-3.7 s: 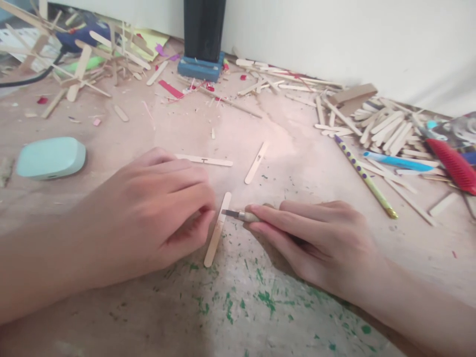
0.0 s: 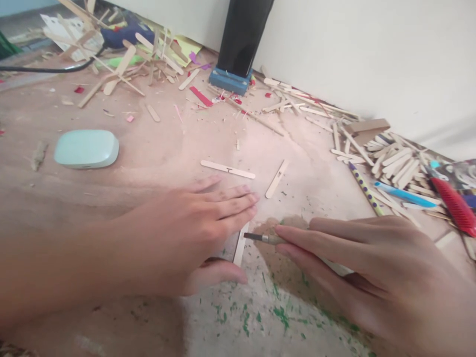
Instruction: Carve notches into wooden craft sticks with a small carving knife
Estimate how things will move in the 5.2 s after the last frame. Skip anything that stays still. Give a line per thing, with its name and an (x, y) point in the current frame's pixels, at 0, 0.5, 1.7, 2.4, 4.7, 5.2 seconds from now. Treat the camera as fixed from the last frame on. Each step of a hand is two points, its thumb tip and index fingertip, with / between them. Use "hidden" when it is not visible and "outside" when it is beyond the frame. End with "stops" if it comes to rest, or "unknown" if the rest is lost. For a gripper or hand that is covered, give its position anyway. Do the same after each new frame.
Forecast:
wooden-handled carving knife: (276, 240) (275, 241) (274, 238) (274, 244) hidden (329, 247)
right hand: (289, 240)/(288, 257) (289, 242)/(293, 259) (291, 240)/(271, 233) (293, 259)/(273, 244) unknown

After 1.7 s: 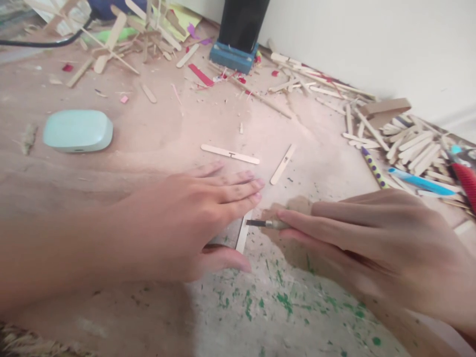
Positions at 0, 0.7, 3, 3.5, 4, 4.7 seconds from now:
wooden craft stick: (244, 228) (243, 228) hidden (250, 220) (251, 221) (255, 230)
wooden-handled carving knife: (280, 225) (280, 231) hidden (343, 233) (349, 232) (345, 211)
right hand: (299, 227)/(277, 220) (301, 246)/(278, 231) unknown

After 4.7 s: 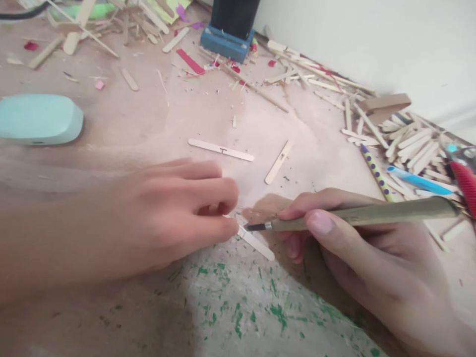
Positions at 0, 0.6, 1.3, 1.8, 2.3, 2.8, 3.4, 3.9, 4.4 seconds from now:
wooden-handled carving knife: (350, 216) (340, 215) (340, 221) (336, 230) (331, 238) (339, 221) (338, 220) (347, 227) (338, 217)
left hand: (222, 214)/(208, 239) (244, 240)/(233, 226) (259, 253)/(240, 220) (248, 244)/(236, 227) (247, 238)/(232, 232) (258, 247)/(233, 226) (258, 248)/(231, 228) (256, 251)/(234, 226) (245, 265)/(244, 219)

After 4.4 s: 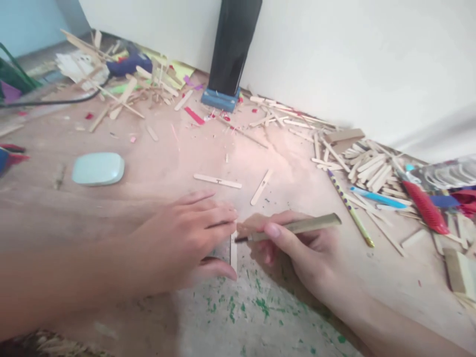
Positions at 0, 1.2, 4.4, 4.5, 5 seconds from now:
wooden craft stick: (234, 246) (236, 223) hidden hidden (233, 228)
left hand: (237, 268)/(235, 232) (230, 239)/(233, 231) unknown

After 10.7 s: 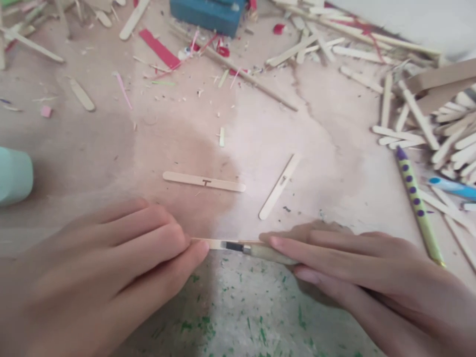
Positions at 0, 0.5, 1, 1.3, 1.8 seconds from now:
wooden-handled carving knife: (274, 255) (277, 254) (275, 252) (279, 255) (297, 256)
right hand: (286, 297)/(267, 248) (298, 263)/(257, 230) (302, 265)/(259, 237) (301, 265)/(263, 238) (306, 266)/(278, 247)

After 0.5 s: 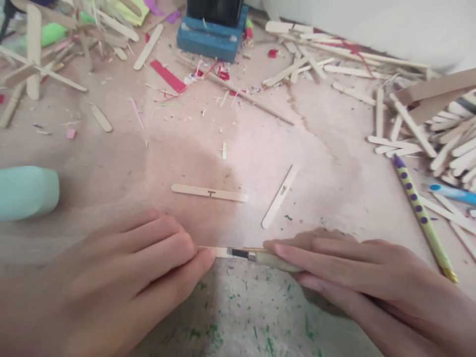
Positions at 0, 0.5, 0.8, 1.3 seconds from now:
wooden-handled carving knife: (279, 262) (277, 260) (281, 263) (298, 264)
right hand: (300, 272)/(258, 239) (304, 274)/(260, 246) (303, 274)/(264, 246) (308, 274)/(278, 255)

